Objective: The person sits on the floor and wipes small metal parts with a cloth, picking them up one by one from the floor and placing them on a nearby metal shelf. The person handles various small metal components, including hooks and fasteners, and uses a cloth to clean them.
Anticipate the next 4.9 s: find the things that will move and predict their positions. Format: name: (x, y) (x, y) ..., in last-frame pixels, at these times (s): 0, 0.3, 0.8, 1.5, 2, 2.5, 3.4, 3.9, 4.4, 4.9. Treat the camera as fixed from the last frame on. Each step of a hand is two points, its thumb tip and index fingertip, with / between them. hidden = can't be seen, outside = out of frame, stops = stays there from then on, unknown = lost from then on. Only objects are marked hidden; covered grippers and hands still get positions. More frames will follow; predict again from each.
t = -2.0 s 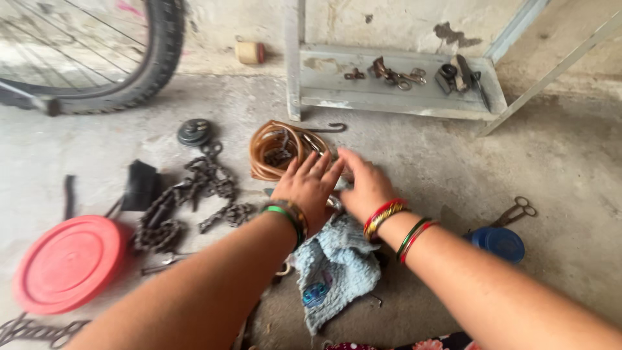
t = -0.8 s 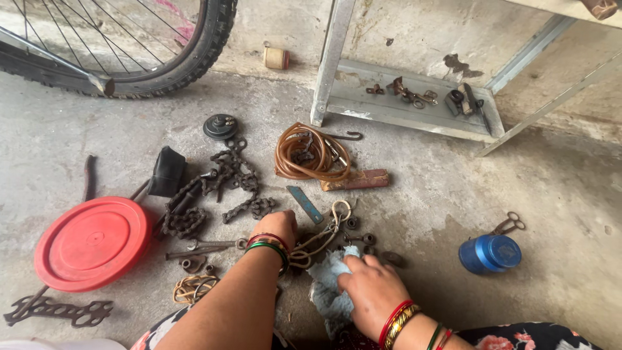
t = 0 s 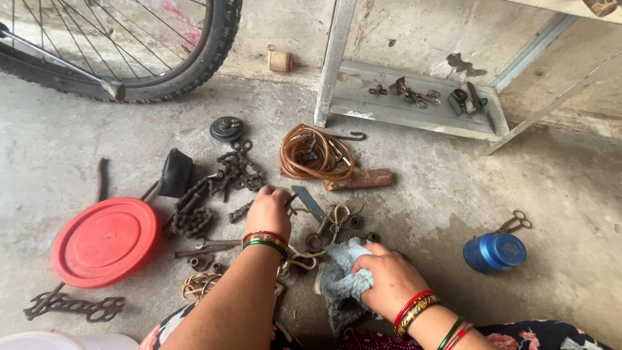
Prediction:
light blue cloth: (342, 282) (348, 270) (368, 229) (370, 248) (367, 245) (365, 256) (364, 256) (372, 249) (362, 253) (361, 254)
small dark metal bracket: (290, 198) (280, 182) (345, 220) (350, 223) (356, 213) hidden hidden hidden (354, 225) (354, 219)
cream rope: (307, 253) (292, 249) (272, 250) stops
left hand: (282, 208)/(288, 198) (285, 195)/(277, 180) (349, 226)/(345, 204) (356, 236)/(346, 199) (351, 222)/(333, 199) (359, 233)/(336, 207) (357, 233)/(331, 202) (352, 229)/(328, 201) (348, 216)/(323, 204) (356, 223)/(338, 198)
right hand: (369, 292)/(354, 272) (370, 269)/(360, 246) (373, 232)/(367, 203) (385, 237)/(385, 226) (391, 235)/(389, 216) (385, 226)/(378, 220) (384, 229)/(378, 226) (396, 231)/(391, 220) (376, 234)/(373, 223) (373, 229)/(372, 222)

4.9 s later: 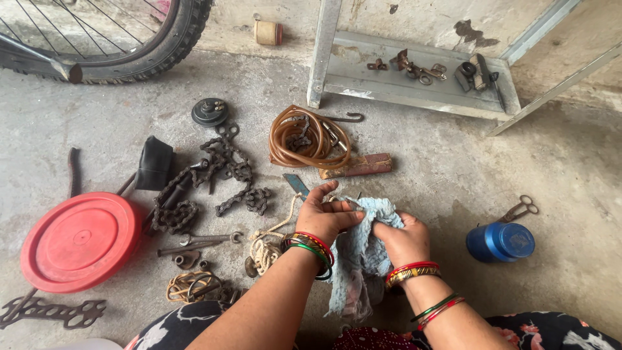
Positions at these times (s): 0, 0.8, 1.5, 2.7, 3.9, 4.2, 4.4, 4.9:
left hand: (356, 216)/(337, 186) (350, 216)/(333, 192) (341, 202)/(328, 188) (349, 207)/(332, 192) (347, 208)/(341, 190) (339, 199)/(326, 180) (351, 204)/(339, 172) (357, 206)/(340, 175)
right hand: (375, 223)/(373, 214) (379, 221)/(377, 207) (390, 221)/(386, 206) (366, 229)/(364, 217) (383, 237)/(374, 214) (381, 231)/(374, 212) (372, 222)/(366, 210) (378, 224)/(369, 209)

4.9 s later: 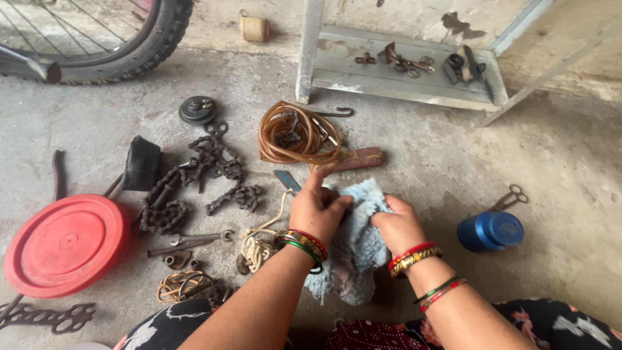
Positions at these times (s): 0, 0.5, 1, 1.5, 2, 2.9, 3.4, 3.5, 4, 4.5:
light blue cloth: (356, 238) (349, 243) (349, 241) (343, 259) (352, 260) stops
small dark metal bracket: hidden hidden hidden (345, 191) (391, 119) (399, 58) (396, 62) (397, 57) (382, 56) (382, 56)
left hand: (349, 200)/(332, 169) (345, 204)/(336, 175) (349, 208)/(340, 180) (347, 189)/(342, 172) (389, 112)/(395, 92) (389, 59)/(394, 59) (390, 74)/(395, 69) (391, 72)/(388, 69) (388, 63)/(381, 57) (330, 156)/(327, 144)
right hand: (370, 217)/(362, 202) (365, 213)/(360, 207) (374, 217)/(367, 204) (387, 256)/(361, 214) (402, 126)/(393, 122) (402, 67)/(403, 62) (406, 63)/(404, 57) (408, 64)/(404, 55) (400, 79)/(403, 62) (359, 154)/(353, 137)

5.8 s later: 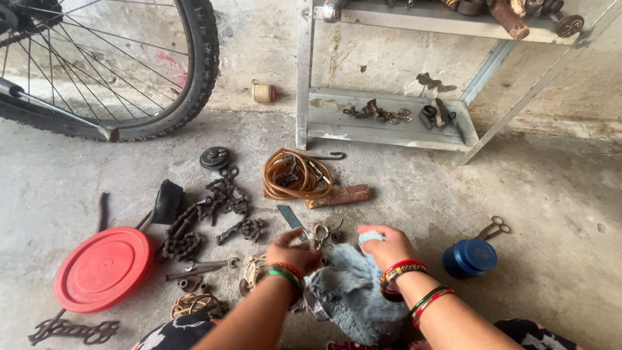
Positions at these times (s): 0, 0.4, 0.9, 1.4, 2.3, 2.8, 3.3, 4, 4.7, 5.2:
light blue cloth: (358, 287) (345, 289) (355, 290) (345, 302) (348, 289) (350, 290) (352, 283) (347, 292) (348, 289) (346, 279)
thin silver metal pin: hidden hidden (338, 250) (339, 232) (334, 235) (332, 233) (328, 229) (328, 239) (332, 231) hidden
left hand: (318, 247)/(304, 231) (330, 260)/(322, 239) (337, 253)/(327, 225) (332, 243)/(314, 213) (322, 229)/(315, 217) (320, 228)/(320, 212) (331, 230)/(326, 210) (325, 227)/(318, 215) (326, 226)/(322, 213) (330, 230)/(325, 209)
right hand: (363, 242)/(359, 229) (334, 244)/(332, 235) (355, 227)/(343, 229) (337, 237)/(332, 233) (348, 233)/(344, 228) (344, 224)/(341, 221) (366, 229)/(356, 217) (336, 242)/(337, 233) (352, 240)/(346, 219) (340, 237)/(335, 230)

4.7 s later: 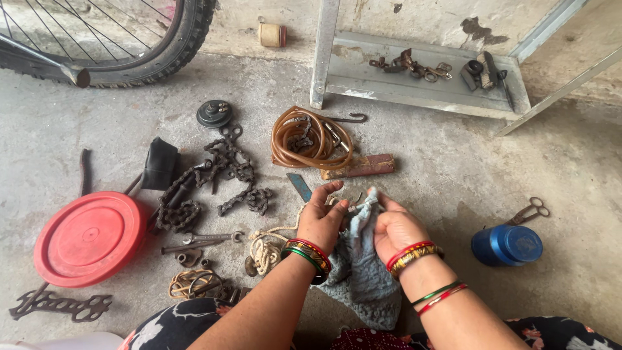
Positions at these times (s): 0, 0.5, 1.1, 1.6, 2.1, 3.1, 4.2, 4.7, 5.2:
light blue cloth: (363, 267) (363, 259) (365, 260) (369, 259) (368, 262) (373, 267) (350, 266) stops
thin silver metal pin: (352, 207) hidden hidden hidden (352, 204) hidden (358, 209) (418, 128) (420, 65)
left hand: (345, 201)/(341, 185) (350, 205)/(344, 180) (354, 205)/(343, 177) (356, 210)/(354, 186) (356, 213)/(356, 189) (357, 220)/(365, 185) (346, 209)/(337, 175) (387, 135)/(399, 114) (386, 74)/(393, 76)
right hand: (375, 218)/(368, 192) (362, 214)/(356, 206) (374, 208)/(370, 197) (380, 209)/(379, 199) (380, 210)/(377, 206) (381, 213)/(373, 207) (376, 238)/(370, 222) (413, 137)/(409, 130) (422, 76)/(415, 70)

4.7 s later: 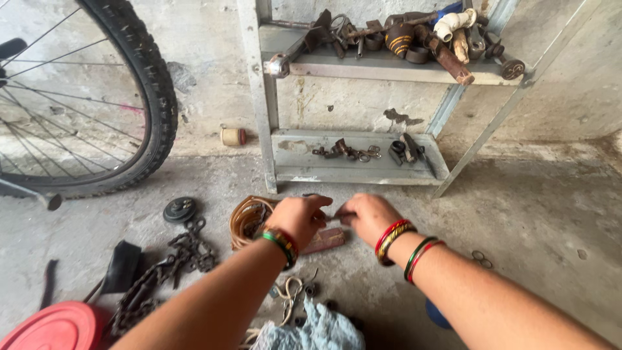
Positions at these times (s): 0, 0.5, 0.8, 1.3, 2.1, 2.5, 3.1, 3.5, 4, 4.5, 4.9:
light blue cloth: (313, 331) (313, 331) (313, 331) (313, 331) (313, 331) (313, 331) (313, 331) (313, 331) outside (322, 344) outside
thin silver metal pin: (332, 217) (342, 161) (338, 162) (341, 158) (338, 166) stops
small dark metal nut: (311, 289) (311, 289) (311, 289) (311, 289) (311, 289) (312, 287) (315, 284) (315, 282) (287, 281) (306, 288) (323, 294)
left hand: (320, 219)/(328, 201) (322, 165)/(330, 165) (323, 165)/(328, 164) (327, 155)/(327, 154) (307, 226)/(309, 198) (271, 294)/(279, 267) (296, 297)/(304, 282) (296, 288)/(308, 261) (285, 290)/(284, 270) (311, 300)/(301, 279) (321, 320)/(317, 285)
right hand: (342, 219)/(339, 213) (352, 164)/(346, 160) (348, 164)/(343, 160) (350, 157)/(348, 154) (319, 224)/(317, 209) (312, 285)/(301, 270) (316, 291)/(315, 279) (314, 286)/(313, 280) (308, 336)/(308, 325) (315, 290)/(317, 287) (330, 301)/(330, 292)

